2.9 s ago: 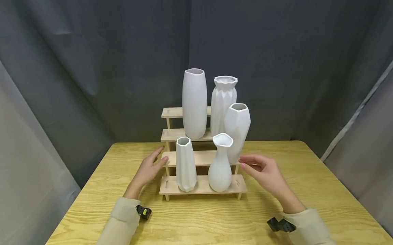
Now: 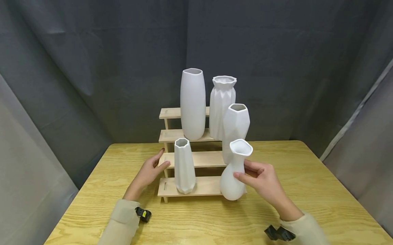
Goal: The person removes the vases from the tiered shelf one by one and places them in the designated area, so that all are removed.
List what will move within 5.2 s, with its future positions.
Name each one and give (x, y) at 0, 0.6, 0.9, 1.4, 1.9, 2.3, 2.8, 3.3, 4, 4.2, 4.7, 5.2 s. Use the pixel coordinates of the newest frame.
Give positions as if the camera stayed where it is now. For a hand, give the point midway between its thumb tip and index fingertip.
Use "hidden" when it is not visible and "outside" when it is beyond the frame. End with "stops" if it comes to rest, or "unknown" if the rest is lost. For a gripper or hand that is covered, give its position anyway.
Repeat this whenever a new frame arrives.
white bulbous vase with narrow neck and flared rim: (235, 172) (249, 171) (256, 170) (262, 165) (260, 156) (256, 151) (252, 146) (250, 140) (247, 138) (246, 138) hidden hidden
right hand: (240, 166) (255, 165) (261, 163) (268, 159) (264, 150) (260, 145) (255, 140) (251, 136) (249, 133) (248, 133) stops

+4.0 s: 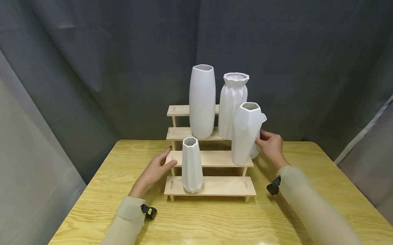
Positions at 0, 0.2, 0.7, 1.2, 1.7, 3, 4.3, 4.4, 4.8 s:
right hand: (259, 132) (258, 133) (256, 135) (256, 135) (255, 134) (263, 141) (267, 152) (267, 154) (262, 159)

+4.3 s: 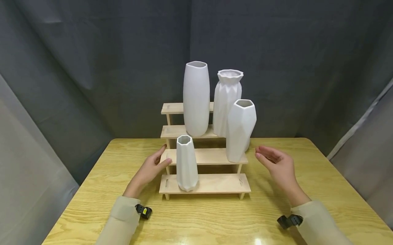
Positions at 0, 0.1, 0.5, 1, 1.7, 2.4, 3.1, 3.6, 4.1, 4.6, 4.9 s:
right hand: (261, 150) (261, 151) (256, 157) (250, 161) (238, 165) (223, 166) (211, 164) (205, 162) (200, 162) (194, 161) (192, 160)

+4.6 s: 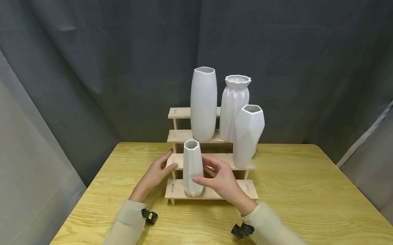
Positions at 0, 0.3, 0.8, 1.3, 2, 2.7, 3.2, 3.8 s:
small white ribbed tapered vase: (193, 169) (193, 169) (193, 170) (198, 172) (205, 178) (215, 180) (223, 182) (230, 181)
right hand: (201, 165) (199, 164) (198, 163) (202, 166) (210, 172) (221, 175) (228, 177) (235, 177)

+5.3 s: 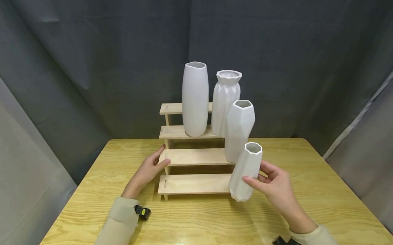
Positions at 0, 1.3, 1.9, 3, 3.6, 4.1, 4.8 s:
small white ribbed tapered vase: (246, 172) (265, 165) (266, 159) (264, 149) (263, 146) (262, 142) (262, 140)
right hand: (251, 169) (269, 160) (270, 153) (270, 144) (268, 140) (268, 137) (267, 134)

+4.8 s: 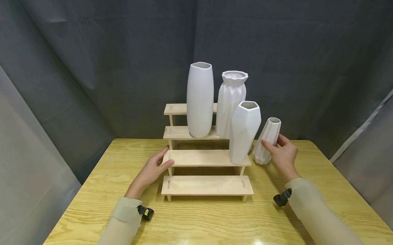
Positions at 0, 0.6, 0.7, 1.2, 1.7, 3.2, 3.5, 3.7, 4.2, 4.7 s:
small white ribbed tapered vase: (267, 142) (267, 138) (266, 137) (265, 135) (264, 135) (262, 132) stops
right hand: (272, 136) (272, 132) (271, 132) (269, 130) (267, 129) (267, 127) (267, 128) (267, 128) (269, 129) (272, 132)

